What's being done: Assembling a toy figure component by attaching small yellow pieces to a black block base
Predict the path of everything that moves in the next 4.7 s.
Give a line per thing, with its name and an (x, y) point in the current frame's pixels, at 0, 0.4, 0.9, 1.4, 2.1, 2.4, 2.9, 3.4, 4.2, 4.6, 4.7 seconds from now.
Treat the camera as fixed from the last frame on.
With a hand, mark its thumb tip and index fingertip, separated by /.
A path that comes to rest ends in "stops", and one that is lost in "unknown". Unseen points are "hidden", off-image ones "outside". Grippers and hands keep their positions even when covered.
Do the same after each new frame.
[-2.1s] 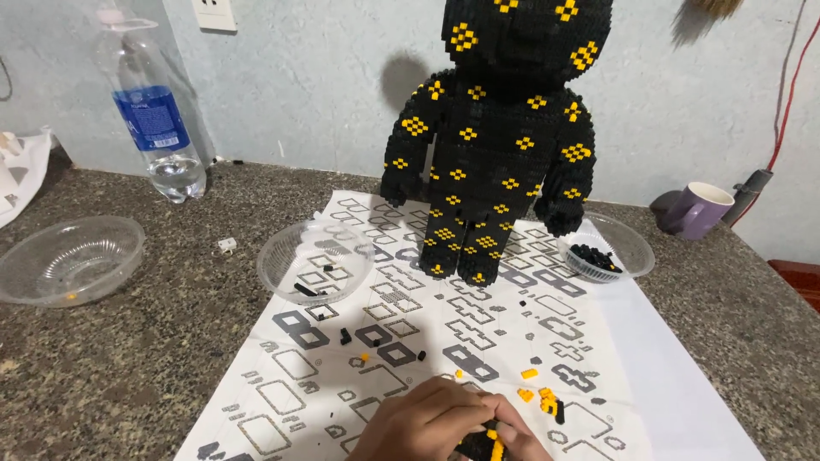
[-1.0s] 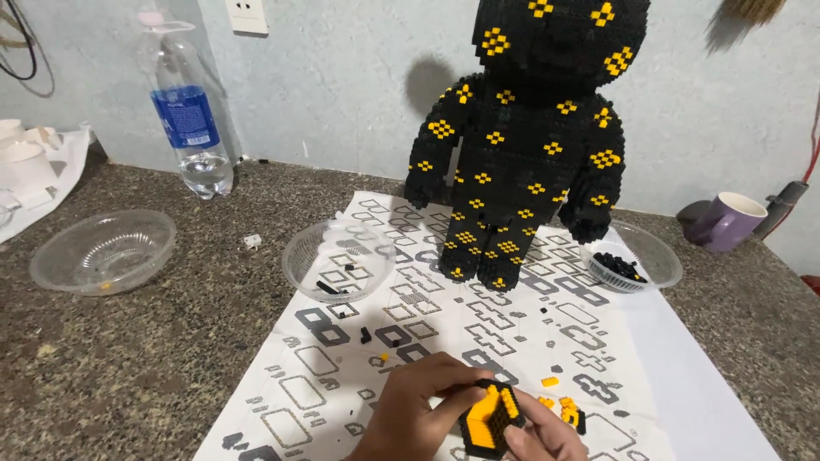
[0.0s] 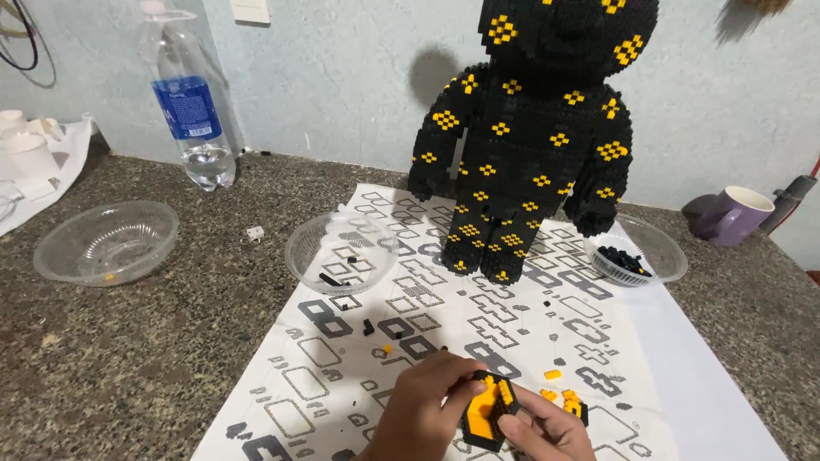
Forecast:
black and yellow block assembly: (488, 410) (493, 405) (505, 403) (511, 403) (500, 406) (480, 424) (489, 405) (498, 403) (496, 410) (499, 398) (496, 401)
left hand: (476, 383)/(482, 370) (482, 379)/(489, 364) (488, 388)/(494, 365) (503, 416)/(510, 367) (492, 394)/(499, 366) (482, 393)/(493, 396) (494, 398)/(498, 370) (495, 418)/(514, 383) (512, 428)/(522, 388) (499, 414)/(519, 393) (495, 415)/(511, 396)
right hand: (499, 420)/(493, 384) (505, 415)/(499, 380) (525, 395)/(506, 373) (529, 397)/(512, 370) (521, 406)/(504, 371) (513, 416)/(487, 386) (514, 415)/(493, 378) (507, 425)/(493, 368) (501, 431)/(498, 375) (504, 428)/(505, 369) (494, 429)/(500, 374)

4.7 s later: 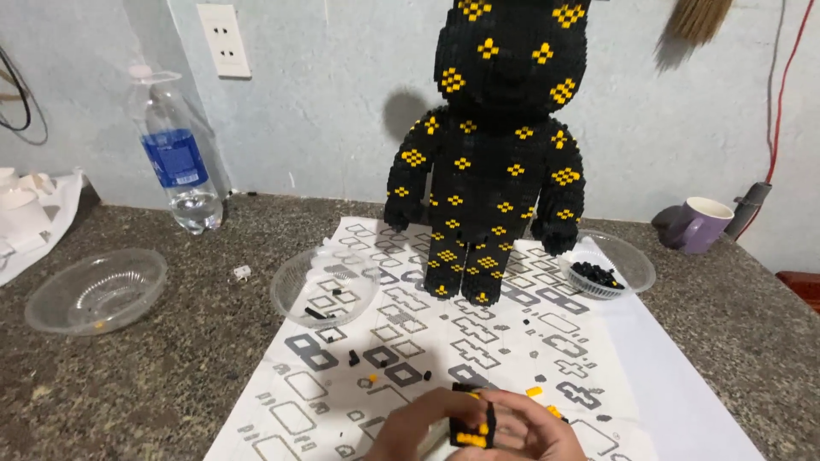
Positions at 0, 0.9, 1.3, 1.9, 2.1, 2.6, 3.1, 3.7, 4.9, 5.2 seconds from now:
black and yellow block assembly: (473, 419) (486, 422) (481, 426) (483, 422) (484, 424) (482, 429) (477, 424) (483, 424) (490, 427) (492, 433)
white brick separator tool: hidden hidden (455, 410) (472, 431) (470, 427) (463, 412) hidden hidden (439, 436) (439, 436)
left hand: (468, 432)/(484, 412) (447, 445)/(439, 413) (454, 441)/(454, 434) (469, 439)/(454, 448) (457, 439)/(458, 423) (472, 446)/(472, 425) (437, 405)/(436, 385) (460, 398)/(467, 378) (487, 454)/(481, 396) (491, 460)/(487, 403)
right hand: (474, 447)/(479, 392) (476, 457)/(486, 399) outside/(479, 393) outside/(479, 400) outside/(478, 400) outside/(480, 401) (473, 460)/(479, 396) (492, 457)/(481, 382) (512, 423)/(484, 395) (513, 425)/(487, 398)

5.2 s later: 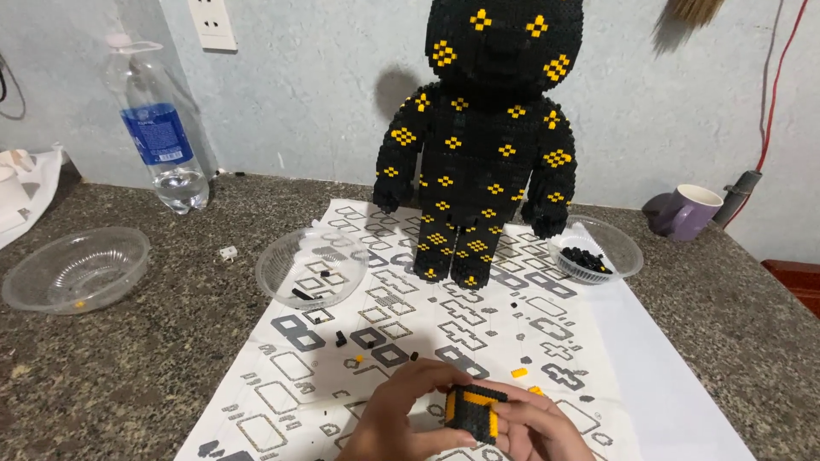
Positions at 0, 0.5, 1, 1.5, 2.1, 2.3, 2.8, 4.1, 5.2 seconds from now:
black and yellow block assembly: (475, 412) (475, 413) (459, 401) (449, 414) (453, 414) (455, 415) (452, 415) (456, 402) (458, 441)
white brick separator tool: (422, 415) (422, 415) hidden hidden hidden hidden hidden hidden (411, 435)
left hand: (472, 439)/(471, 383) (471, 438)/(468, 384) (443, 398)/(455, 359) (442, 401)/(453, 378) (371, 345)/(379, 336) (345, 353)/(362, 342) (360, 360)/(374, 364) (413, 389)/(427, 375) (444, 433)/(453, 429)
right hand: (496, 406)/(472, 379) (495, 408)/(469, 383) (486, 417)/(469, 375) (466, 446)/(461, 376) (455, 449)/(461, 375) (462, 423)/(465, 379) (455, 444)/(459, 376) (474, 422)/(462, 375) (464, 444)/(450, 412)

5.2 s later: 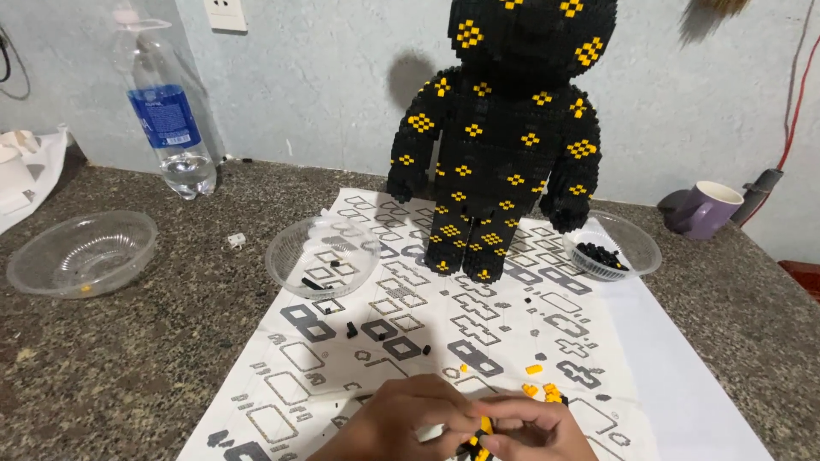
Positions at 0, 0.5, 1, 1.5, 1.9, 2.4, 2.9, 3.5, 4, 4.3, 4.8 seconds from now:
black and yellow block assembly: (478, 439) (479, 424) (497, 411) (493, 411) (481, 418) (478, 404) (482, 401) (476, 405) (479, 409) (483, 410) (476, 413)
white brick separator tool: (430, 433) (446, 439) hidden hidden hidden hidden hidden hidden hidden hidden hidden
left hand: (464, 431)/(475, 427) (469, 426)/(463, 432) (472, 429)/(472, 428) (471, 432)/(480, 374) (471, 436)/(481, 384) (462, 418)/(473, 373) (464, 416)/(474, 372) (463, 405)/(472, 385) (468, 405)/(466, 403) (468, 410)/(463, 413) (454, 407)/(458, 402)
right hand: (483, 442)/(468, 409) (480, 436)/(478, 380) (483, 429)/(491, 369) (479, 437)/(497, 375) (470, 448)/(486, 380) (469, 440)/(480, 365) (469, 441)/(486, 368) (498, 426)/(483, 375) (492, 429)/(487, 382) (504, 422)/(491, 384) (508, 406)/(487, 380)

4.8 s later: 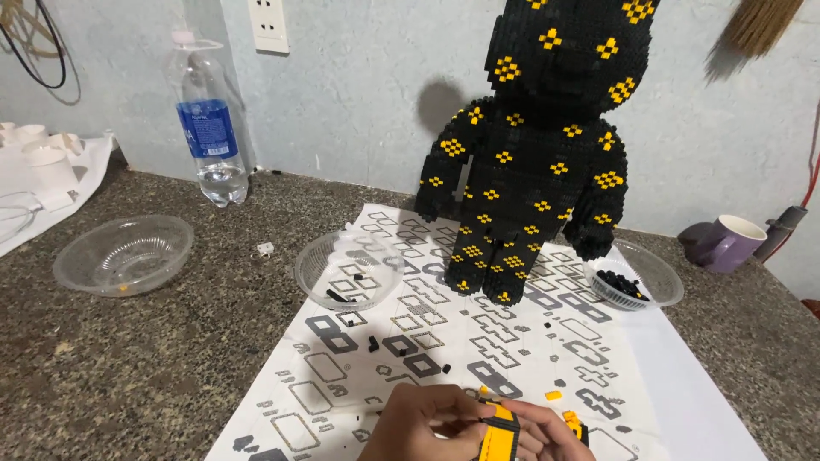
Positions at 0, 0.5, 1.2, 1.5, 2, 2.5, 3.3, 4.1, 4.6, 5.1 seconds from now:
black and yellow block assembly: (498, 434) (500, 431) (515, 429) (507, 441) (503, 441) (497, 431) (471, 438) (447, 432) (467, 428) (469, 428)
white brick separator tool: hidden hidden hidden hidden hidden hidden (431, 400) (440, 424) (445, 439) (467, 425)
left hand: (480, 426)/(485, 422) (486, 430)/(486, 427) (500, 435)/(498, 399) (496, 440)/(506, 398) (483, 440)/(509, 416) (412, 383)/(422, 360) (409, 423)/(417, 404) (414, 424)/(420, 406) (437, 443)/(445, 426) (456, 456)/(468, 410)
right hand: (528, 430)/(507, 402) (525, 444)/(506, 408) outside/(529, 391) outside/(509, 410) (497, 454)/(491, 414) (486, 449)/(496, 405) outside/(471, 417) (475, 446)/(479, 422) (455, 456)/(474, 395) outside/(477, 398)

